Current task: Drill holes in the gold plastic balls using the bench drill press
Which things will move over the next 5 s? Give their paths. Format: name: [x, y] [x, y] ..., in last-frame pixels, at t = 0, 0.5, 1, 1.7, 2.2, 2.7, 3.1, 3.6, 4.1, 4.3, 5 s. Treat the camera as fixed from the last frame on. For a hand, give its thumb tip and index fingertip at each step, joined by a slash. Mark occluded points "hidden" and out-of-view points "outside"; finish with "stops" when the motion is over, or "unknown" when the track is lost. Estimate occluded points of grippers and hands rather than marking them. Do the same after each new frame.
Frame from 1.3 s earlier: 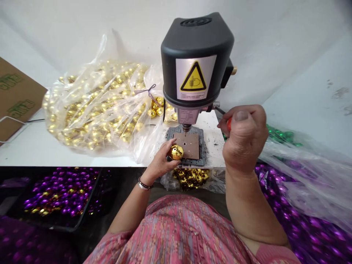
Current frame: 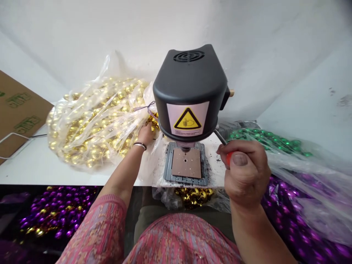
drill press feed lever with red knob: [225, 150] [226, 154] [226, 152] [228, 105] [228, 110] [230, 113] [220, 148] [219, 149] [228, 143] [230, 139] [227, 144]
gold plastic ball: hidden [154, 150] [168, 162] [177, 159] [181, 157] [186, 157] [186, 158] [187, 158] [185, 159] [185, 183] hidden
left hand: [160, 129]/[157, 124] [149, 143]/[156, 141] [164, 163]/[167, 153] [181, 163]/[177, 153] [185, 163]/[181, 150] [189, 165]/[188, 150] [190, 165]/[189, 156] [190, 166]/[190, 155] [189, 167]/[186, 151] [188, 194]/[188, 172] unknown
right hand: [232, 155]/[220, 153] [233, 153]/[221, 151] [235, 153]/[222, 153] [241, 60]/[233, 94] [233, 58]/[234, 94] [238, 70]/[238, 101] [225, 160]/[217, 162] [218, 166]/[211, 160] [239, 135]/[226, 147] [242, 124]/[230, 139] [241, 135]/[223, 143]

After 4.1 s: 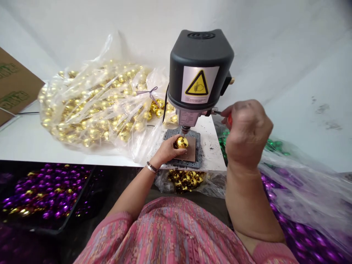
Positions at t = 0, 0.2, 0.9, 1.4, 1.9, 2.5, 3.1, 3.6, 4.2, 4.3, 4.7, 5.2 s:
drill press feed lever with red knob: [226, 117] [228, 113] [226, 117] [225, 120] [225, 120] [230, 86] [229, 88] [230, 86] [230, 100] [226, 111] [217, 125] [214, 126]
gold plastic ball: [182, 144] [180, 164] hidden hidden hidden hidden hidden hidden hidden hidden hidden hidden
gold plastic ball: hidden hidden hidden [154, 122] [165, 142] [173, 143] [178, 142] [183, 143] stops
left hand: [185, 151]/[183, 137] [183, 172]/[184, 155] unknown
right hand: [236, 108]/[223, 122] [240, 98]/[228, 114] [238, 106]/[221, 118] [238, 108]/[222, 119] [239, 111]/[222, 120] [247, 50]/[240, 76] [245, 38]/[242, 73] [246, 43]/[236, 71] [243, 69]/[241, 94] [233, 96]/[238, 113] [217, 132]/[209, 137] [214, 139]/[207, 136]

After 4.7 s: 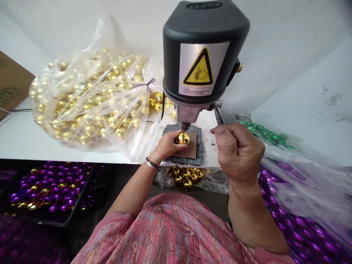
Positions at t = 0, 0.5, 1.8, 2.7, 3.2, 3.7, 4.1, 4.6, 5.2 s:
drill press feed lever with red knob: [220, 121] [217, 122] [230, 112] [234, 131] [233, 131] [232, 131] [225, 128] [223, 125] [223, 117]
gold plastic ball: hidden hidden hidden hidden hidden hidden hidden [147, 134] [167, 139]
left hand: [186, 145]/[185, 138] [186, 145]/[185, 137] [99, 133]/[94, 130] unknown
right hand: [220, 129]/[211, 135] [216, 136]/[209, 133] [249, 88]/[223, 112] [238, 119]/[225, 125] unknown

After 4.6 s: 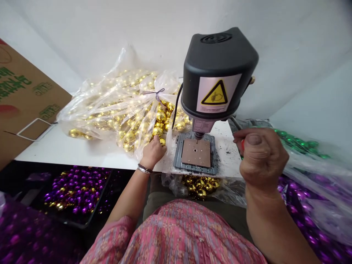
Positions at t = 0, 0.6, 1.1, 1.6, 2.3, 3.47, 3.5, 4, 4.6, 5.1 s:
drill press feed lever with red knob: [240, 136] [239, 128] [243, 127] [243, 127] [233, 130] [247, 127] stops
gold plastic ball: [161, 142] [181, 147] [191, 147] [197, 147] [197, 147] hidden hidden hidden hidden hidden
gold plastic ball: hidden [160, 142] [160, 142] [160, 142] [160, 142] [159, 143] [160, 142] [162, 138] [183, 147] [192, 146]
left hand: [162, 146]/[158, 140] [186, 149]/[181, 143] [195, 150]/[192, 142] [201, 153]/[199, 142] [200, 155]/[198, 141] [157, 141]/[157, 137] [158, 141]/[156, 138] [164, 143]/[162, 131] [185, 146]/[182, 138] [194, 151]/[191, 140]
right hand: [247, 135]/[232, 137] [248, 135]/[233, 138] [246, 135]/[232, 138] [245, 135]/[231, 140] [233, 149]/[228, 142] [268, 111]/[240, 126] [267, 112]/[240, 126] [264, 118]/[237, 128] [264, 123]/[237, 131] [259, 127]/[235, 130]

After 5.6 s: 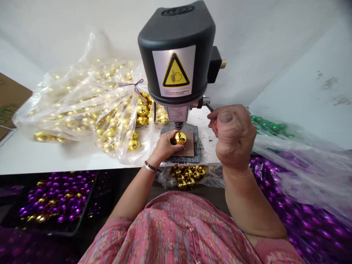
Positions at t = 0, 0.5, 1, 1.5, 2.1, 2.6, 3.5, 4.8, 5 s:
drill press feed lever with red knob: [214, 117] [209, 118] [211, 122] [215, 114] [214, 116] [214, 116] [218, 71] [207, 118] [209, 120]
gold plastic ball: [180, 139] [180, 139] [180, 139] [186, 173] hidden hidden hidden hidden hidden
gold plastic ball: hidden hidden hidden hidden [137, 142] [163, 143] [176, 139] [180, 139] [181, 140]
left hand: [183, 145]/[182, 132] [183, 146]/[182, 136] [183, 146]/[181, 135] [172, 157]/[171, 144] [143, 146]/[136, 137] [166, 147]/[163, 135] [178, 145]/[176, 132] [183, 146]/[183, 135] [183, 146]/[183, 135]
right hand: [223, 113]/[207, 120] [211, 132]/[203, 131] [217, 124]/[205, 125] [230, 98]/[212, 113] [227, 106]/[209, 116] [224, 112]/[209, 118] [235, 14]/[221, 56] [205, 138]/[202, 131] [211, 133]/[204, 128]

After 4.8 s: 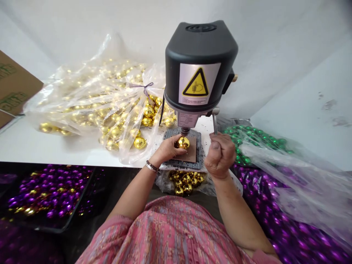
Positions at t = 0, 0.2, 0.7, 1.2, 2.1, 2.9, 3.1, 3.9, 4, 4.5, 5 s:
drill press feed lever with red knob: [216, 127] [218, 129] [230, 117] [228, 120] [229, 118] [223, 134] [221, 134] [233, 108] [232, 108] [230, 114] [229, 116]
gold plastic ball: [184, 144] [185, 144] [184, 187] hidden hidden hidden hidden hidden hidden hidden hidden
gold plastic ball: [140, 143] [140, 143] [140, 143] [145, 142] [180, 142] [184, 143] [184, 144] [181, 150] [182, 159] hidden hidden
left hand: [186, 151]/[186, 140] [187, 151]/[187, 140] [179, 165]/[178, 149] [148, 145]/[144, 136] [182, 146]/[181, 137] [186, 150]/[187, 137] [186, 151]/[187, 138] [182, 158]/[182, 141] [183, 168]/[185, 149] [138, 136]/[144, 129] [140, 139]/[140, 132]
right hand: [212, 146]/[209, 138] [219, 142]/[213, 136] [246, 99]/[235, 116] [246, 108]/[229, 118] [245, 111]/[226, 119] [219, 139]/[214, 139] [217, 142]/[212, 139] [243, 82]/[238, 105] [245, 84]/[237, 106] [245, 93]/[233, 110] [243, 102]/[232, 115]

